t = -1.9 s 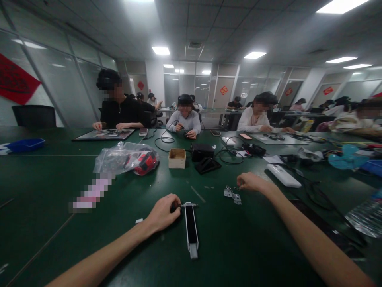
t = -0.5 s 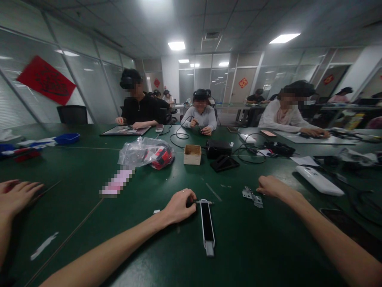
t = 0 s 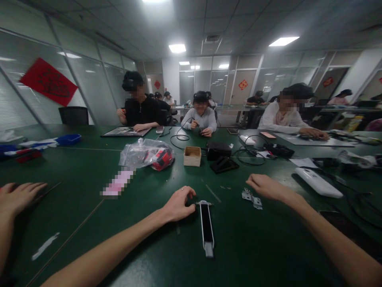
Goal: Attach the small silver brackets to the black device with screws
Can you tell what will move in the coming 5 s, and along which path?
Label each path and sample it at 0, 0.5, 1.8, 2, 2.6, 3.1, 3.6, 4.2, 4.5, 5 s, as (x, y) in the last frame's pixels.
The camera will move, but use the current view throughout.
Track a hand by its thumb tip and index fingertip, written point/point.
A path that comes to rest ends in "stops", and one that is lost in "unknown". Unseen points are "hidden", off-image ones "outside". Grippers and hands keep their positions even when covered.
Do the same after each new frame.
small silver screw: (247, 183) (207, 205) (197, 204) (199, 203) (199, 203) (198, 204) (199, 203) hidden hidden hidden
left hand: (194, 205)/(195, 197) (210, 204)/(207, 207) (194, 206)/(195, 203) (195, 205)/(197, 203) (196, 206)/(197, 204) stops
right hand: (246, 182)/(248, 188) (209, 202)/(209, 208) (214, 206)/(212, 205) stops

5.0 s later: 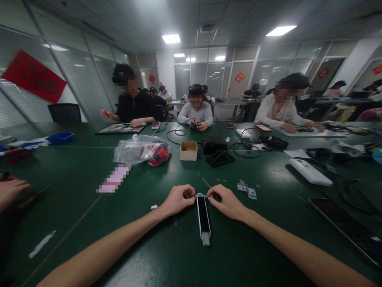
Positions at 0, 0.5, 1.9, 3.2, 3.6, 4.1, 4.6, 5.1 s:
small silver bracket: (252, 194) (252, 194) (252, 194) (269, 198) stops
right hand: (210, 198)/(208, 198) (217, 193)/(214, 191) (253, 186)/(257, 188) (257, 193)/(256, 192) (256, 194)/(251, 188) (256, 191)/(252, 186) (217, 193)/(214, 194) (213, 189)/(210, 189)

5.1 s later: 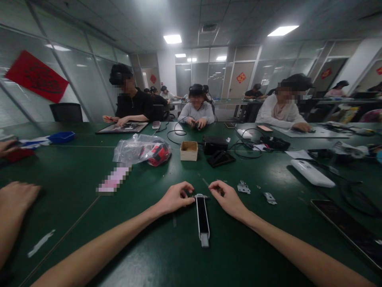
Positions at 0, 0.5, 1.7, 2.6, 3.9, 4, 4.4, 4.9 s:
left hand: (194, 199)/(194, 192) (207, 202)/(208, 200) (188, 197)/(189, 196) (190, 200)/(192, 199) stops
right hand: (213, 190)/(210, 190) (212, 202)/(207, 204) (212, 196)/(210, 197) (211, 197)/(210, 199) (210, 198)/(210, 199) (210, 198)/(210, 199) (211, 198)/(210, 199) (225, 179)/(222, 180)

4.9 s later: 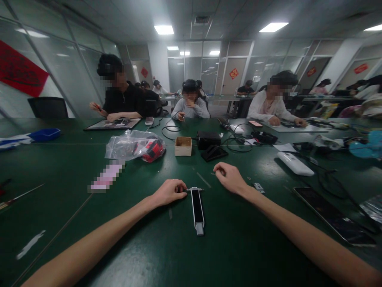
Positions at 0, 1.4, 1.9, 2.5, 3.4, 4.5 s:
left hand: (186, 194)/(186, 191) (186, 195)/(187, 191) (186, 190)/(186, 183) (195, 193)/(195, 189) (185, 193)/(186, 192) (188, 192)/(188, 192)
right hand: (218, 172)/(215, 174) (239, 175)/(239, 178) (226, 172)/(226, 175) (193, 190)/(196, 195) (204, 190)/(203, 190) (203, 191)/(203, 192)

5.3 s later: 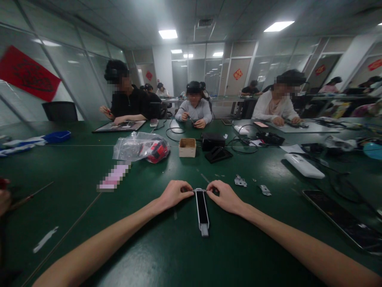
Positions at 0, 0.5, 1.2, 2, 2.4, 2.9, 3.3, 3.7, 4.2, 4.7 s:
left hand: (193, 194)/(193, 193) (193, 194)/(193, 193) (193, 194)/(193, 192) (193, 195)/(193, 191) (190, 192)/(190, 183) (199, 192)/(199, 189) (198, 190)/(198, 188) (191, 189)/(192, 187) (190, 194)/(191, 193) (192, 193)/(192, 193)
right hand: (208, 192)/(207, 192) (209, 192)/(207, 191) (253, 175)/(250, 174) (245, 173)/(244, 176) (238, 169)/(235, 167) (199, 188)/(204, 187) (198, 187)/(203, 187) (205, 185)/(206, 184) (208, 191)/(207, 192) (208, 190)/(207, 192)

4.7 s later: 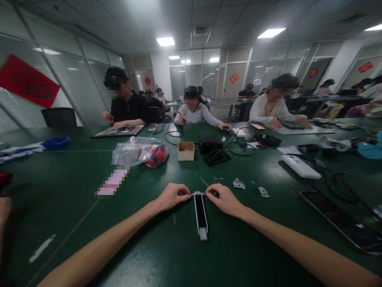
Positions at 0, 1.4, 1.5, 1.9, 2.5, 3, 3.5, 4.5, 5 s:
small silver bracket: (239, 185) (239, 185) (240, 186) (247, 191) stops
right hand: (207, 193)/(206, 195) (212, 188)/(212, 184) (225, 181)/(224, 179) (248, 183)/(245, 185) (241, 180)/(237, 179) (240, 179)/(241, 182) (211, 192)/(210, 192) (208, 193)/(205, 194) (206, 194)/(204, 194)

